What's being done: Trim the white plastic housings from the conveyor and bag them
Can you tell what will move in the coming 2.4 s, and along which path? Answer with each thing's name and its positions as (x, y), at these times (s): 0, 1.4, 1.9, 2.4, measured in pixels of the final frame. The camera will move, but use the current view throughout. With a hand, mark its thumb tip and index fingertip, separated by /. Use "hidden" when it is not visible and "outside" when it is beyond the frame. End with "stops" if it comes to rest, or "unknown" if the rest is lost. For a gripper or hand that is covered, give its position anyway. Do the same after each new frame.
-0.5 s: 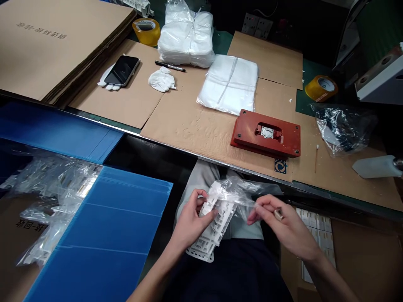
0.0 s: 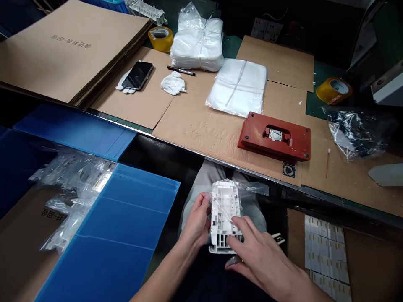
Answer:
white plastic housing: (225, 216) (214, 215) (201, 201) hidden
clear plastic bag: (238, 204) (222, 213) (211, 202) hidden
cream-handled trimming knife: (277, 239) (270, 218) (263, 216) (236, 222)
left hand: (213, 193)/(213, 199) (207, 188)/(219, 195) (185, 183)/(202, 177) unknown
right hand: (233, 262)/(231, 249) (247, 212)/(245, 208) (242, 208)/(239, 201) (220, 231)/(217, 200)

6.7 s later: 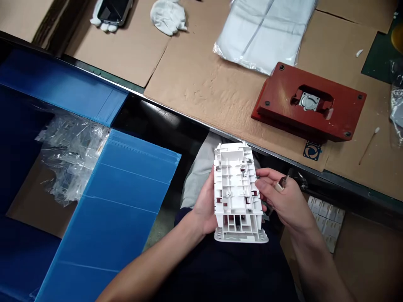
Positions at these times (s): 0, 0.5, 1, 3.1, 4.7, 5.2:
white plastic housing: (238, 193) (237, 196) (235, 193) (205, 180) hidden hidden
cream-handled trimming knife: (281, 185) (279, 185) (280, 185) (260, 202) (257, 193) (258, 192)
left hand: (218, 167)/(257, 176) (221, 170)/(257, 186) (214, 164)/(248, 176) (170, 183)/(198, 165) unknown
right hand: (253, 181)/(250, 177) (254, 183)/(251, 179) (251, 184)/(247, 177) (251, 188)/(247, 175) (250, 195)/(247, 186) (253, 193)/(243, 183)

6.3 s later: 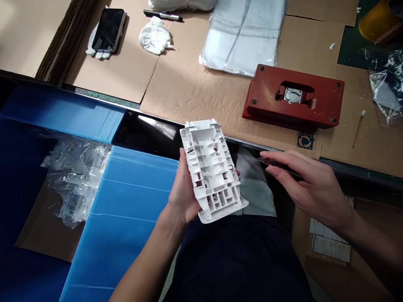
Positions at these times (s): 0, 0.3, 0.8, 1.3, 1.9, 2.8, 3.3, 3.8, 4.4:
white plastic housing: (213, 170) (227, 177) (233, 182) (234, 182) (235, 183) (239, 185) (218, 169) (215, 165) (201, 173)
cream-handled trimming knife: (276, 164) (256, 168) (249, 170) (250, 170) (249, 170) (252, 169) (250, 167) (244, 155) (273, 154)
left hand: (182, 146)/(226, 152) (209, 149)/(238, 153) (217, 155)/(245, 159) (218, 155)/(247, 161) (220, 157)/(249, 164) (223, 161)/(249, 167) (193, 151)/(229, 149) (189, 146)/(226, 144) (172, 151)/(211, 144)
right hand: (271, 171)/(261, 155) (248, 200)/(226, 200) (249, 250)/(223, 216) (248, 246)/(224, 213) (248, 246)/(223, 215) (246, 244)/(230, 213) (247, 180)/(232, 161) (234, 202)/(224, 140) (260, 153)/(251, 142)

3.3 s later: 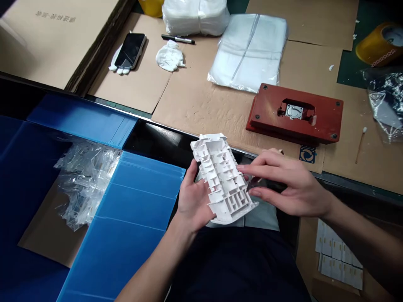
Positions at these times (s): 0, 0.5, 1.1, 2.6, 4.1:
white plastic housing: (222, 179) (219, 175) (206, 181) (179, 156) (173, 154)
cream-handled trimming knife: (253, 179) (248, 166) (276, 166) (252, 176) (239, 195)
left hand: (199, 160)/(233, 159) (196, 156)/(231, 155) (181, 160)/(217, 154) (205, 167)/(178, 138) (201, 161)/(173, 137)
right hand: (250, 191)/(236, 172) (237, 212)/(229, 151) (263, 165)/(254, 154) (246, 185)/(246, 165) (228, 210)/(230, 187)

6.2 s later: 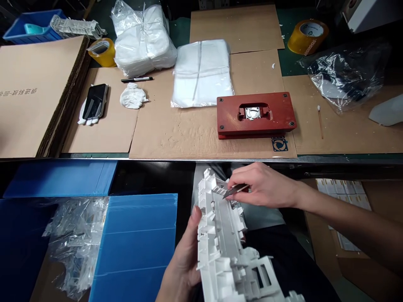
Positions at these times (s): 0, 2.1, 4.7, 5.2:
white plastic housing: (228, 247) hidden (275, 214) (255, 213)
cream-handled trimming knife: (236, 190) outside hidden (343, 221)
right hand: (231, 196)/(230, 194) outside unknown

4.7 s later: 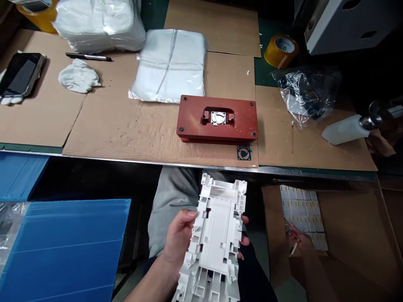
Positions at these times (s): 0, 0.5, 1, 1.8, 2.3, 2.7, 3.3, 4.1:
white plastic housing: (215, 239) (200, 235) (187, 233) (189, 231) (186, 246) (188, 248) (187, 245) (181, 240)
cream-handled trimming knife: hidden (289, 236) (229, 222) (216, 224) (212, 237) (213, 244) (212, 244) (205, 235)
metal plate with two yellow strips: hidden (285, 207) (195, 220) (189, 224) (186, 235) (187, 240) (186, 239) (180, 232)
left hand: (198, 212)/(240, 210) (184, 210)/(209, 201) (174, 211)/(189, 196) (194, 241)/(179, 196) (194, 254)/(181, 213) (197, 257)/(182, 214) (194, 253)/(177, 216) (192, 244)/(174, 211)

